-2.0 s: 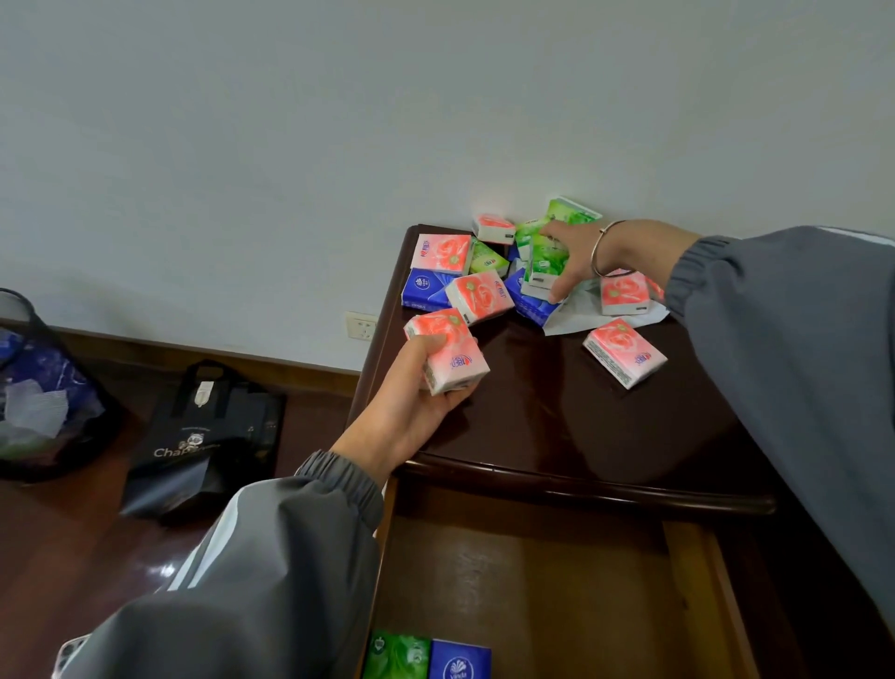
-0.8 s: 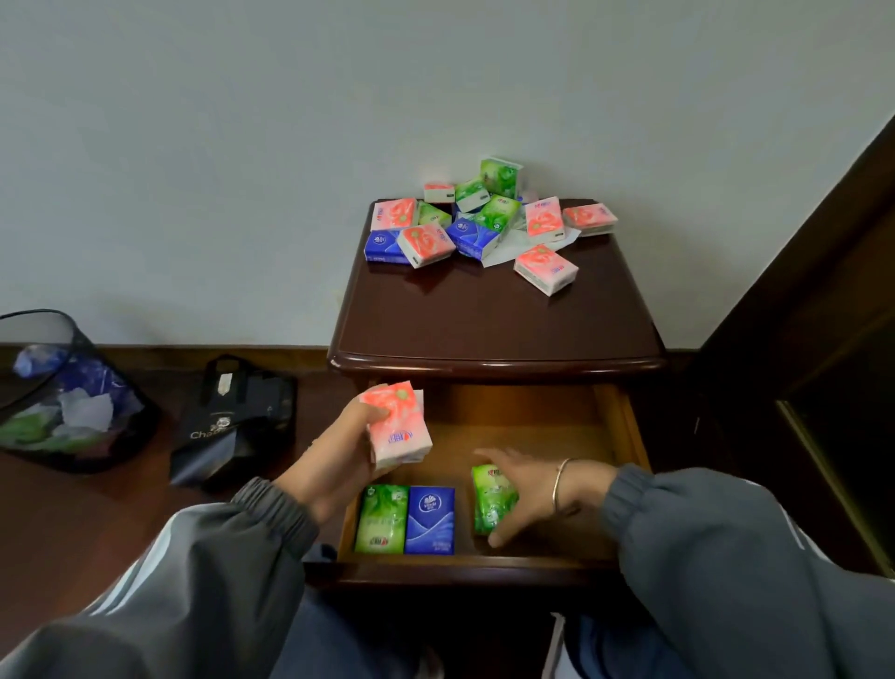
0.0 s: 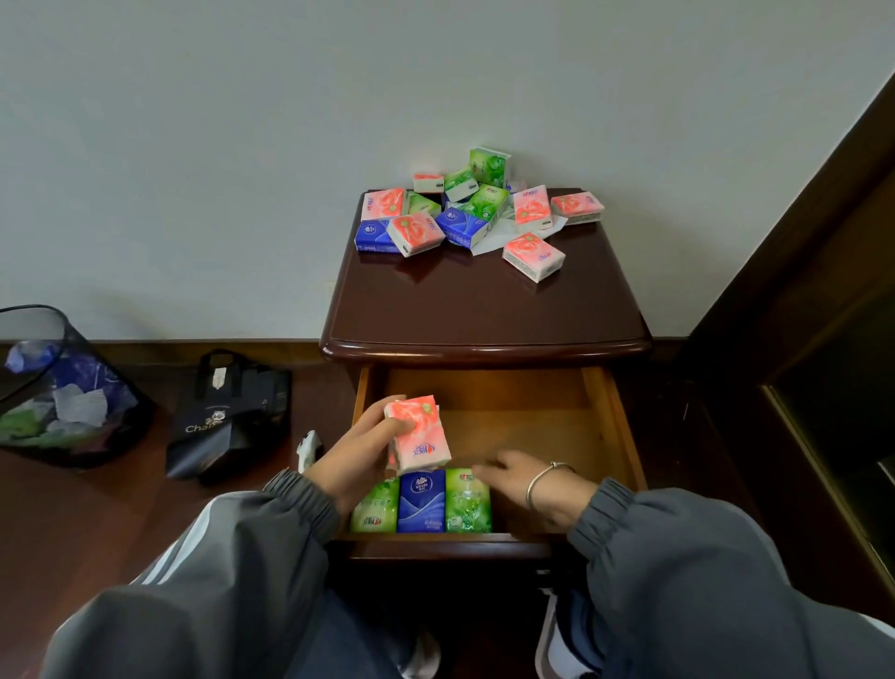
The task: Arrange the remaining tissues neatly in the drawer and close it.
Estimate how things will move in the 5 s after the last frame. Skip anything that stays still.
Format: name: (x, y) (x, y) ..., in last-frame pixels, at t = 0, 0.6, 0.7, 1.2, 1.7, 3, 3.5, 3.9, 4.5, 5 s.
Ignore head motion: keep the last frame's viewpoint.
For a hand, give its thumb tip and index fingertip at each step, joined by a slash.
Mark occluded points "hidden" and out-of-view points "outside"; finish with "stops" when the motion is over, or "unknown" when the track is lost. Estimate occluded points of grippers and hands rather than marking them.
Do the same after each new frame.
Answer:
stacked pair of pink tissue packs: (418, 433) (469, 440) (471, 445) (524, 488) (516, 499) (516, 492) stops
pink pocket tissue pack: (415, 232) (415, 232) (415, 232) (415, 232) (415, 232) (422, 231) (438, 257) (432, 286) (337, 289) (352, 300)
pink pocket tissue pack: (533, 256) (533, 256) (533, 256) (533, 256) (533, 256) (525, 254) (524, 253) (445, 257) (326, 257) (338, 270)
blue pocket tissue pack: (373, 235) (373, 235) (373, 235) (373, 235) (373, 235) (373, 235) (373, 235) (373, 235) (373, 235) (386, 250)
left hand: (413, 422)/(415, 400) (463, 415)/(468, 399) (467, 419)/(473, 405) (467, 481)/(463, 462) (466, 482)/(463, 461) (430, 240)/(405, 210) (450, 271)/(424, 250) (434, 252)/(451, 264) (327, 250)/(341, 254) (331, 263)/(340, 267)
right hand: (469, 464)/(482, 461) (476, 423)/(469, 417) (478, 427)/(473, 423) (521, 471)/(526, 471) (509, 468)/(504, 471) (505, 273)/(524, 236) (511, 253)/(524, 234) (445, 236)/(447, 228) (387, 240)/(383, 214) (388, 267)/(390, 245)

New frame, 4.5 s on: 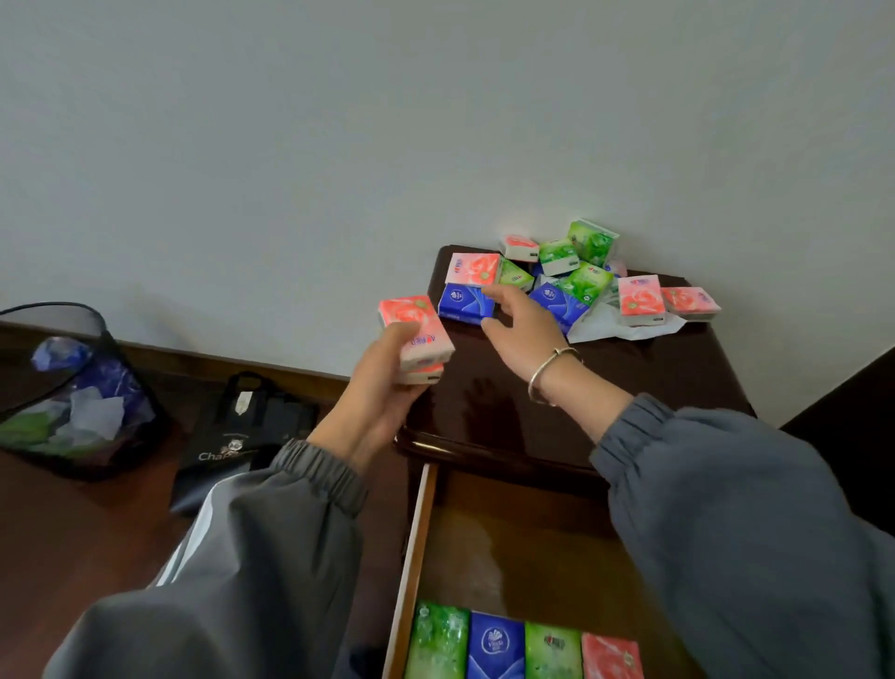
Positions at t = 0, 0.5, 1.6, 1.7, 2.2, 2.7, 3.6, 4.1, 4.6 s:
pink pocket tissue pack: (421, 370) (429, 379) (448, 383) (449, 384) (568, 512) (578, 606) (547, 581) (531, 569) (471, 579)
pink pocket tissue pack: (415, 332) (420, 343) (438, 350) (437, 350) (545, 464) (557, 545) (554, 581) (539, 557) (469, 540)
blue pocket tissue pack: (466, 302) (475, 326) (539, 299) (545, 296) (698, 574) (638, 631) (628, 661) stops
blue pocket tissue pack: (558, 304) (558, 304) (548, 329) (551, 327) (703, 628) outside hidden hidden hidden
left hand: (422, 328)/(436, 333) (421, 340)/(424, 340) (442, 347)/(431, 341) (441, 348)/(432, 342) (552, 471)/(544, 426) (569, 551)/(558, 512) (561, 584)/(550, 536) (540, 567)/(522, 518) (428, 536)/(428, 514)
right hand: (488, 322)/(484, 290) (474, 344)/(477, 319) (530, 325)/(563, 296) (534, 320)/(568, 293) (683, 627)/(710, 596) (657, 669)/(667, 607) (651, 663)/(651, 659) (542, 555)/(540, 519) (462, 527)/(485, 526)

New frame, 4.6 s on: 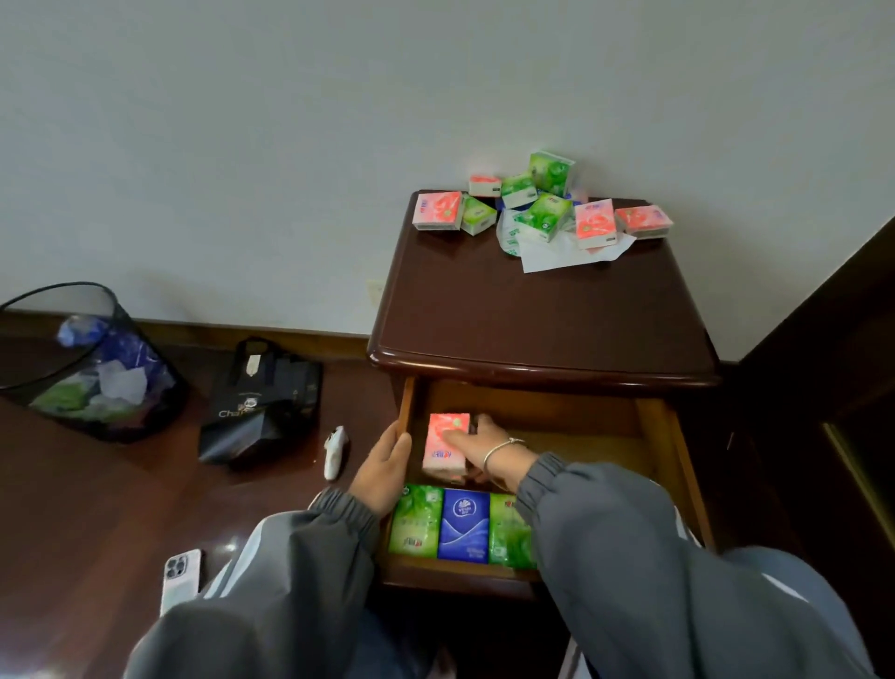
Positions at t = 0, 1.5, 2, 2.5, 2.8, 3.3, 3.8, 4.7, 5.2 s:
green pocket tissue pack: (544, 217) (544, 217) (544, 217) (552, 221) (541, 200) (476, 300) (473, 288) (465, 270) (465, 270)
green pocket tissue pack: (519, 190) (519, 190) (519, 190) (522, 189) (525, 171) (466, 254) (466, 271) (470, 279) (472, 278)
pink pocket tissue pack: (594, 224) (594, 224) (590, 233) (589, 240) (591, 241) (595, 256) (621, 224) (619, 233) (630, 234)
pink pocket tissue pack: (643, 221) (643, 221) (643, 221) (643, 221) (643, 221) (643, 221) (631, 235) (609, 261) (609, 260)
white and green soft tissue package: (559, 245) (559, 245) (559, 245) (559, 245) (559, 245) (554, 280) (561, 308) stops
left hand: (407, 437)/(409, 423) (436, 245)/(423, 209) (561, 210)/(534, 162) (553, 239)/(542, 199) (546, 221)/(534, 178) (481, 326)/(479, 266) (493, 296)/(470, 266) (477, 289)/(447, 266) (478, 288)/(450, 267)
right hand: (437, 430)/(461, 432) (608, 228)/(611, 215) (573, 253)/(602, 217) (572, 257)/(606, 221) (573, 256)/(605, 223) (579, 276)/(599, 241) (604, 245)/(621, 222) (605, 242)/(614, 221) (618, 227)/(644, 229)

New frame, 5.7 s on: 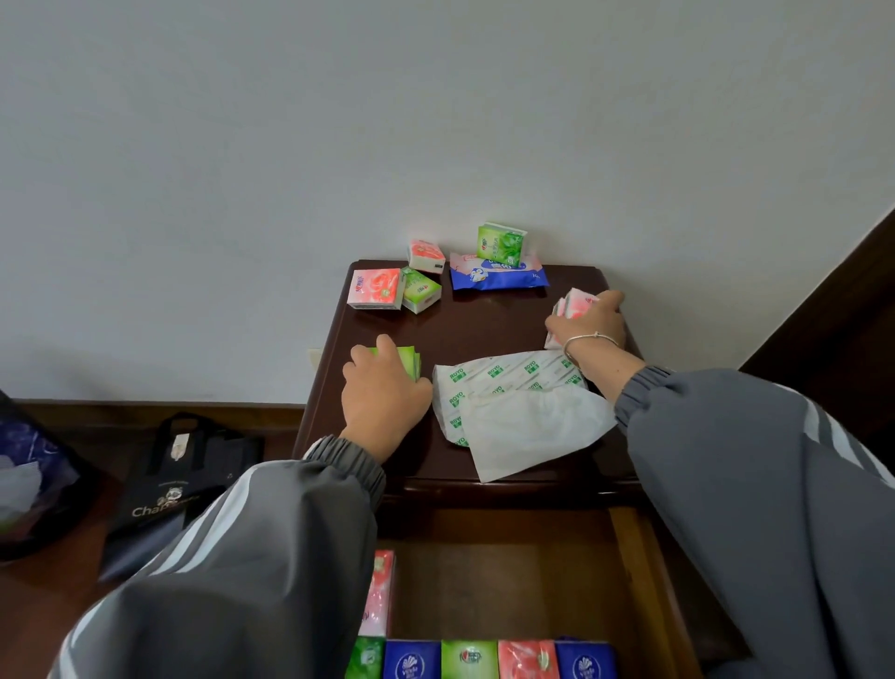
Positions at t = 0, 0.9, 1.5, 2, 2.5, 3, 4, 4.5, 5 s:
green pocket tissue pack: (404, 361) (465, 543) (433, 611) (420, 603) (416, 593) (420, 583) stops
green pocket tissue pack: (415, 367) (474, 550) hidden hidden hidden hidden hidden hidden hidden
pink pocket tissue pack: (579, 308) (528, 555) (527, 570) (489, 584) (466, 585) (473, 580) stops
pink pocket tissue pack: (558, 326) (530, 602) (524, 611) hidden hidden hidden hidden hidden hidden
pink pocket tissue pack: (376, 288) (376, 288) (376, 288) (376, 288) (376, 288) (376, 288) (383, 287) (371, 317) (354, 319)
left hand: (419, 376)/(389, 355) (477, 564)/(451, 521) (463, 558)/(465, 533) (446, 559)/(439, 541) (423, 564)/(430, 539) (426, 565)/(438, 524) (386, 313)/(383, 257) (393, 336)/(364, 298) (432, 308)/(398, 269)
right hand: (551, 321)/(599, 303) (508, 586)/(532, 532) (528, 542)/(532, 525) (498, 568)/(503, 549) (479, 602)/(475, 605) (482, 602)/(483, 579) (458, 286)/(453, 274) (503, 242)/(525, 215) (506, 240)/(515, 239)

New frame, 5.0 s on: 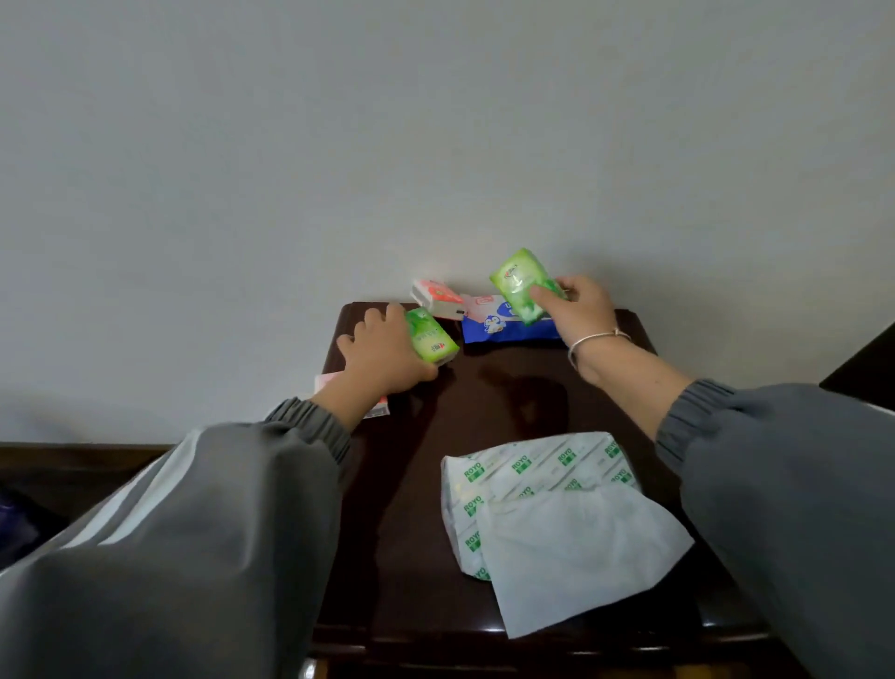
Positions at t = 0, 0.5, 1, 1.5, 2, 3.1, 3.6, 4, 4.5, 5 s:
pink pocket tissue pack: (350, 393) (350, 393) (350, 393) (358, 397) (425, 298) outside outside outside outside outside
pink pocket tissue pack: (439, 298) (439, 298) (439, 298) (439, 298) (424, 324) (614, 668) outside outside hidden hidden
green pocket tissue pack: (431, 337) (420, 365) (278, 477) (304, 429) (324, 391) (414, 502) outside hidden hidden hidden
green pocket tissue pack: (527, 286) (458, 349) (268, 429) (276, 449) (353, 421) (385, 548) outside outside outside outside
left hand: (439, 368)/(399, 318) (450, 397)/(440, 349) (285, 396)/(298, 403) (283, 419)/(299, 422) (360, 393)/(359, 397) (399, 523)/(385, 463) outside outside outside outside
right hand: (530, 288)/(540, 285) (467, 351)/(466, 354) (370, 403)/(375, 394) (366, 427)/(360, 372) (416, 314)/(437, 282) outside/(657, 595) outside outside/(570, 639) outside outside

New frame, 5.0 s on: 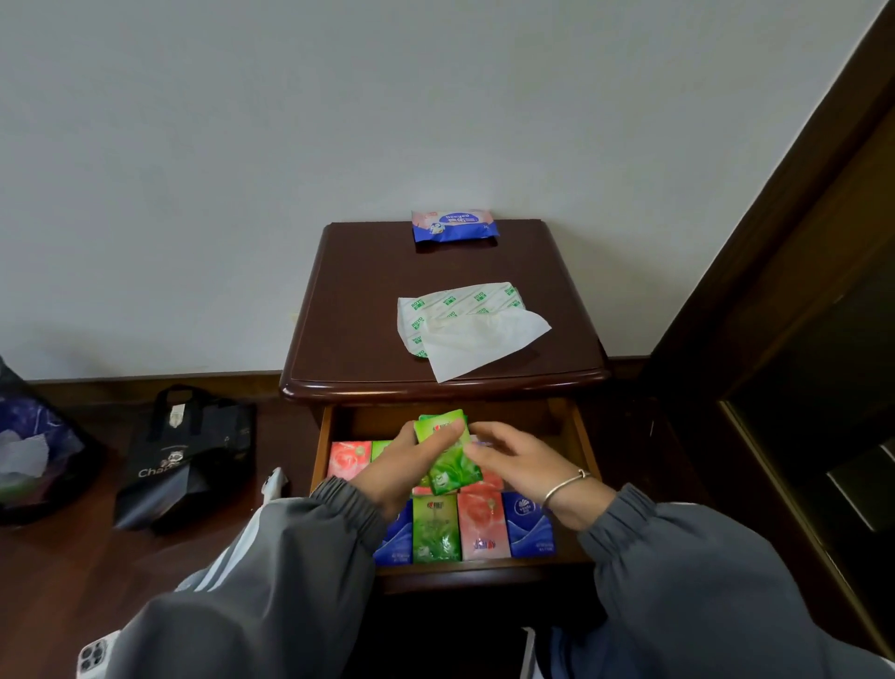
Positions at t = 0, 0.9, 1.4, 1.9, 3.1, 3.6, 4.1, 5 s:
green pocket tissue pack: (449, 451) (518, 454) (521, 458) stops
white and green soft tissue package: (467, 325) (467, 325) (467, 325) (467, 325) (444, 313) (354, 256) (353, 261) (324, 258)
blue and pink wet wipes pack: (454, 225) (454, 225) (454, 225) (454, 225) (454, 225) (454, 224) (450, 235) (489, 274)
left hand: (465, 422)/(450, 425) (478, 470)/(477, 427) (479, 469)/(476, 428) (478, 470)/(476, 431) (412, 310)/(407, 304) (340, 273)/(328, 279) (334, 276)/(323, 285) (298, 285)/(299, 291)
right hand: (461, 443)/(465, 424) (524, 448)/(531, 464) (524, 434)/(530, 446) (513, 464)/(509, 463) (537, 319)/(523, 319) (475, 234)/(479, 214) (461, 253)/(464, 238) (486, 291)/(505, 291)

